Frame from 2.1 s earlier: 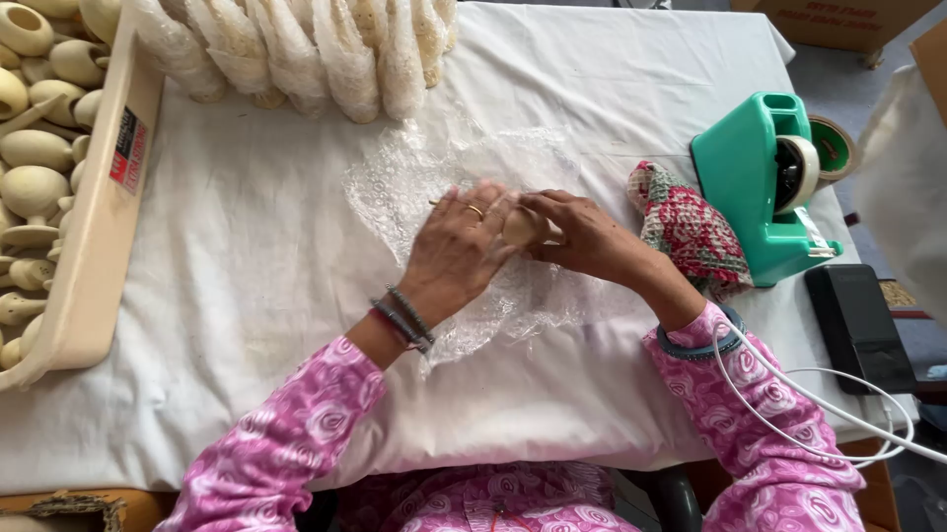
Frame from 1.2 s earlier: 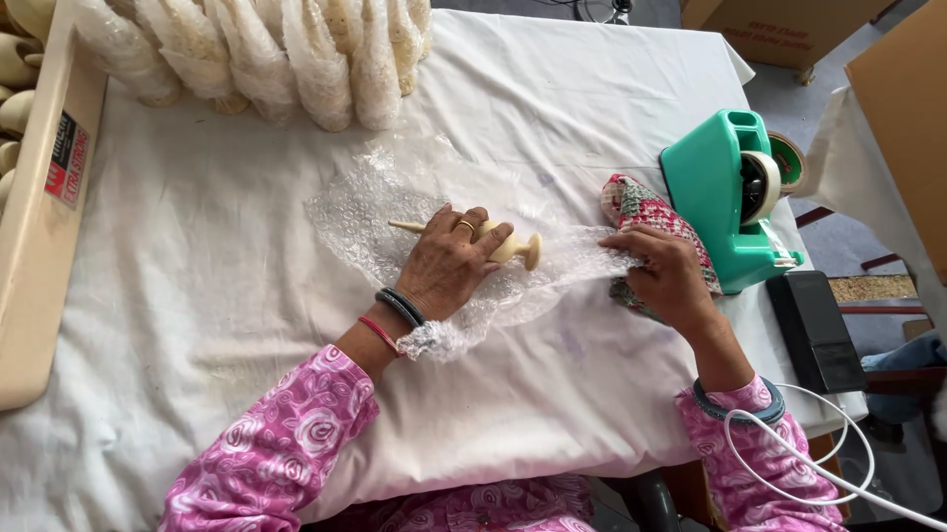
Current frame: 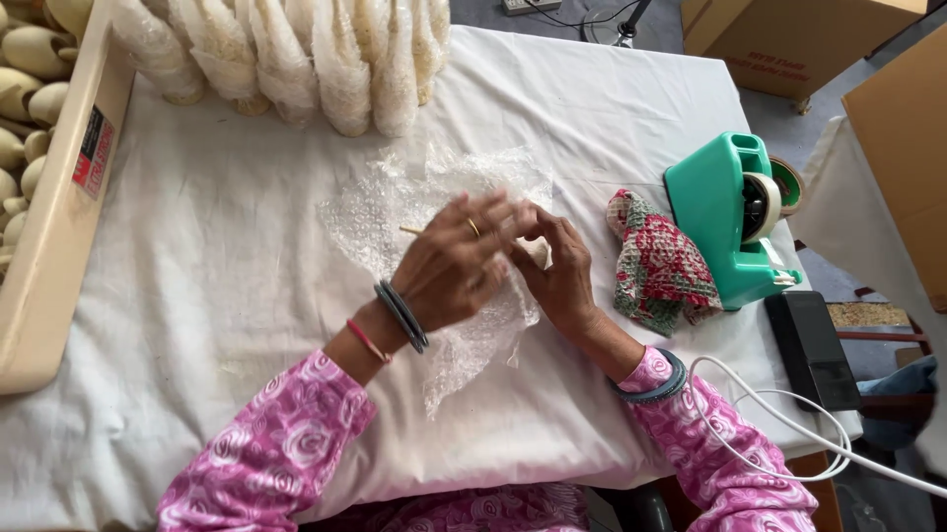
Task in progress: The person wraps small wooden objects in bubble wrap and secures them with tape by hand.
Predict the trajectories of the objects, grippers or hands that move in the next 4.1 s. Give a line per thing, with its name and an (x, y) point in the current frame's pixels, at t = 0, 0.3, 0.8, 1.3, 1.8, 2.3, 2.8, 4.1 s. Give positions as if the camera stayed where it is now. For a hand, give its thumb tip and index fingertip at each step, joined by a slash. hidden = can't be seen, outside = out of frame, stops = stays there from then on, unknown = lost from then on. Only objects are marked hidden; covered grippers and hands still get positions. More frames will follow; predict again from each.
pointed wooden ornament with round base: (496, 248) (493, 251) (489, 250) (478, 245) (466, 245) (477, 249) (487, 250) (453, 241)
bubble wrap sheet: (444, 259) (447, 247) (445, 251) (444, 252) (438, 256) (435, 267) (456, 277) (449, 286)
left hand: (501, 257)/(529, 211) (505, 278)/(512, 245) (496, 276)/(509, 246) (487, 268)/(510, 239) (478, 272)/(483, 271) (517, 290)/(497, 236) (478, 266)/(493, 250) (435, 247)/(443, 235)
right hand: (506, 246)/(528, 200) (538, 237)/(551, 192) (552, 227)/(552, 199) (530, 227)/(532, 215) (533, 256)/(507, 223) (525, 264)/(499, 236) (512, 270)/(517, 237) (477, 269)/(468, 223)

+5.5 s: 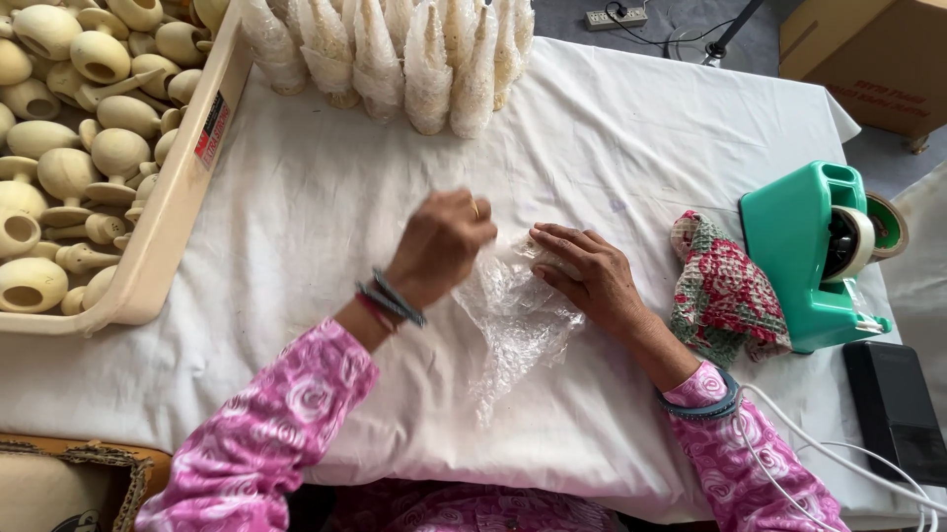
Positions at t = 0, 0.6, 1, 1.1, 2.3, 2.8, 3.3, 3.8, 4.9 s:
pointed wooden ornament with round base: (533, 251) (520, 241) (520, 235) (519, 236) (525, 234) (518, 233) (514, 230) (532, 226) (546, 220)
bubble wrap sheet: (513, 303) (494, 291) (497, 283) (494, 283) (501, 281) (503, 280) (492, 281) (507, 273) (523, 267)
left hand: (482, 232)/(483, 241) (485, 294)/(503, 272) (477, 238)/(441, 210) (475, 249)/(449, 220) (496, 238)/(467, 229) (492, 239)/(477, 219) (472, 208)/(477, 221) (499, 232)/(479, 225) (510, 215)/(529, 215)
right hand: (536, 272)/(531, 232) (537, 281)/(512, 254) (538, 280)/(513, 249) (536, 278)/(513, 248) (542, 269)/(525, 243) (528, 274)/(522, 223) (526, 281)/(511, 238) (532, 269)/(520, 229) (541, 251)/(566, 198)

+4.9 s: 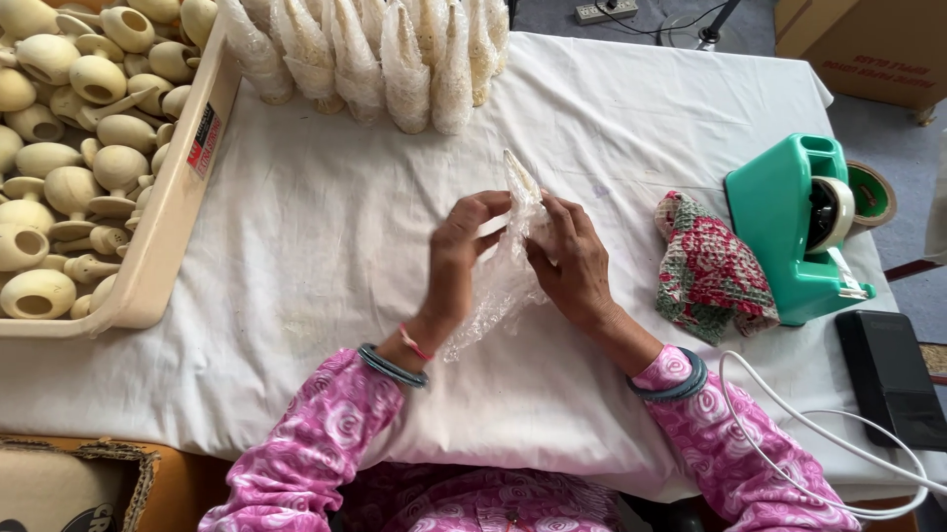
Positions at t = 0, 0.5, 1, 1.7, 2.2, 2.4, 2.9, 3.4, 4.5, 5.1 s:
pointed wooden ornament with round base: (528, 211) (515, 221) (516, 217) (535, 224) (544, 258) (542, 249) (561, 283) (548, 267) (460, 207) (454, 204)
bubble wrap sheet: (509, 259) (504, 262) (507, 254) (536, 247) (530, 288) (528, 280) (544, 308) (538, 286) (463, 214) (462, 218)
left hand: (490, 208)/(510, 207) (520, 236)/(529, 194) (498, 220)/(525, 201) (558, 248)/(513, 210) (552, 303)/(564, 277) (538, 249)/(562, 250) (556, 314)/(571, 256) (550, 256)/(564, 253) (469, 205)/(458, 198) (471, 206)/(455, 197)
right hand: (527, 243)/(546, 188) (525, 270)/(529, 210) (519, 269)/(523, 205) (550, 234)/(543, 226) (553, 271)/(516, 252) (546, 246)/(540, 264) (568, 303)/(520, 278) (561, 254)/(532, 194) (485, 286)/(480, 257) (502, 260)/(504, 227)

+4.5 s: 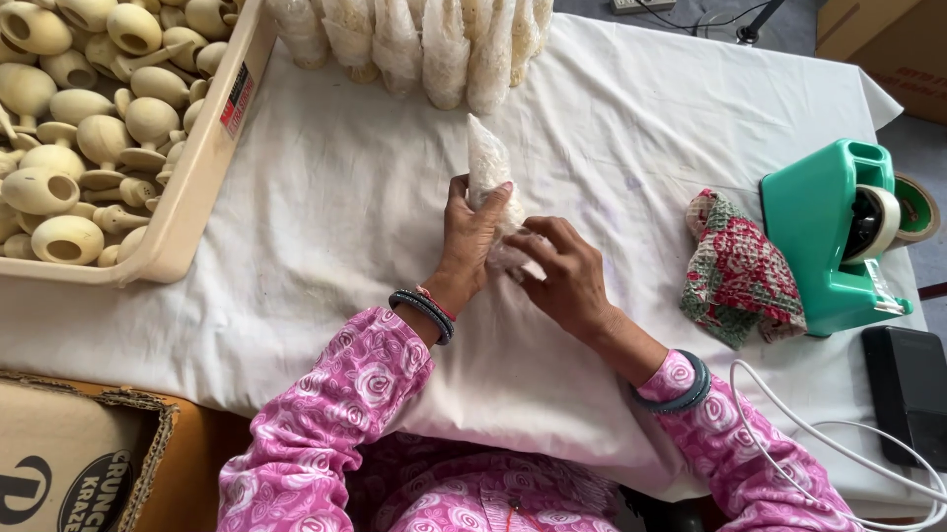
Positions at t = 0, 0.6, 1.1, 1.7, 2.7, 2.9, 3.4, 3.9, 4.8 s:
pointed wooden ornament with round base: (491, 185) (484, 182) (494, 206) (477, 201) (494, 216) (494, 217) (499, 207) (475, 176) (526, 223)
bubble wrap sheet: (494, 192) (491, 197) (498, 216) (477, 201) (494, 216) (497, 218) (507, 212) (478, 181) (526, 223)
left hand: (501, 183)/(488, 176) (502, 185)/(485, 175) (493, 178)/(491, 178) (448, 168)/(463, 165) (458, 183)/(486, 178) (462, 186)/(465, 178) (494, 190)/(485, 187) (489, 176)/(464, 166) (523, 199)/(542, 193)
right hand: (511, 267)/(509, 238) (531, 242)/(537, 208) (508, 268)/(533, 205) (528, 271)/(553, 245) (512, 253)/(548, 231) (508, 256)/(540, 211) (505, 255)/(528, 229) (505, 255)/(515, 229) (526, 274)/(541, 188)

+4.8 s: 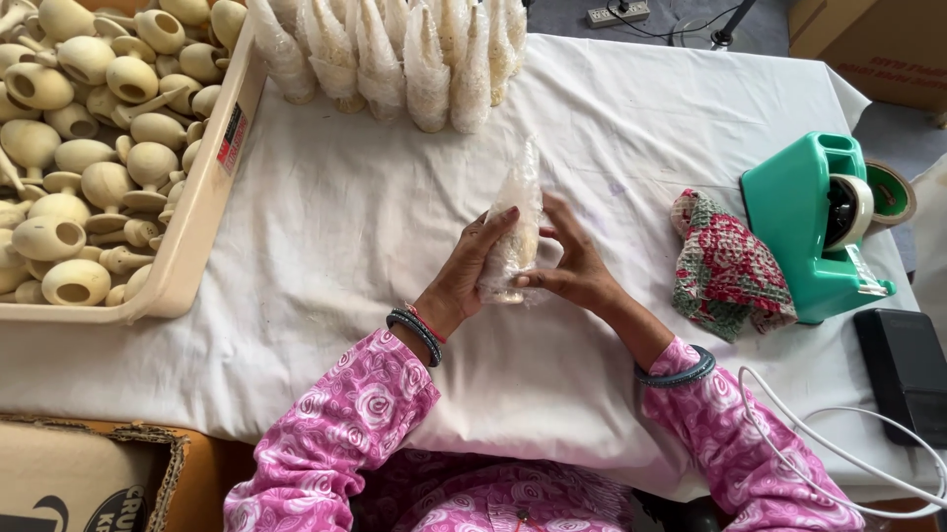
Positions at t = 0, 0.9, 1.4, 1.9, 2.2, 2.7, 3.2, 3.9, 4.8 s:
pointed wooden ornament with round base: (513, 233) (489, 195) (510, 215) (525, 224) (536, 213) (549, 238) (546, 253) (539, 236) (594, 233)
bubble wrap sheet: (513, 233) (489, 195) (510, 215) (525, 224) (536, 213) (549, 238) (546, 253) (539, 236) (594, 233)
left hand: (509, 210)/(528, 204) (490, 196)/(484, 184) (489, 198)/(517, 207) (527, 223)/(529, 210) (546, 234)/(516, 207) (551, 246)/(547, 218) (549, 232)/(559, 236) (546, 222)/(549, 220) (598, 225)/(598, 226)
right hand: (516, 283)/(527, 199) (516, 254)/(515, 239) (527, 251)/(536, 250) (527, 269)/(545, 233) (591, 207)/(582, 205) (577, 223)/(583, 214) (560, 234)/(552, 226) (683, 280)/(671, 259) (898, 275)/(881, 282)

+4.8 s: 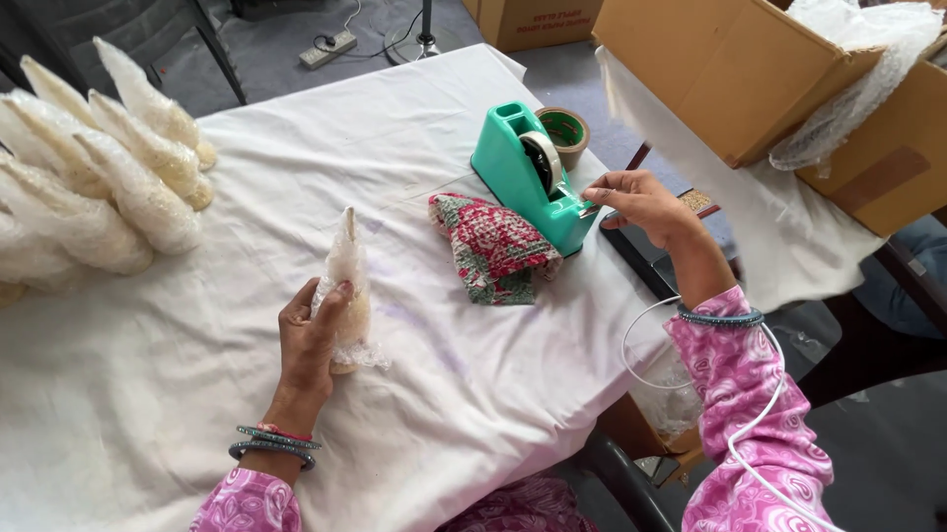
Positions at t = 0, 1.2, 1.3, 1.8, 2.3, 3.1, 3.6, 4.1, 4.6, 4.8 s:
pointed wooden ornament with round base: (348, 296) (313, 288) (315, 288) (329, 289) (326, 287) (331, 314) (301, 291) (264, 278) (276, 272) (297, 274)
bubble wrap sheet: (348, 296) (313, 288) (315, 288) (329, 289) (326, 287) (330, 318) (303, 294) (259, 284) (279, 274) (297, 274)
piece of clear tape: hidden (600, 218) (601, 223) (566, 238) (327, 268) (344, 276) hidden hidden hidden hidden
left hand: (344, 288)/(350, 285) (301, 279)/(312, 276) (302, 278)/(312, 275) (323, 279)/(331, 276) (327, 279)/(336, 279) (313, 295)/(352, 294) (280, 279)/(310, 280) (245, 270)/(263, 267) (263, 264)/(279, 261) (261, 267)/(301, 248)
right hand: (588, 191)/(585, 200) (607, 220)/(607, 217) (608, 221)/(608, 222) (568, 237)/(565, 233) (326, 269)/(338, 256) (339, 276)/(370, 248) (372, 212)/(376, 228) (297, 346)/(278, 306) (323, 291)/(322, 281) (318, 304)/(302, 242)

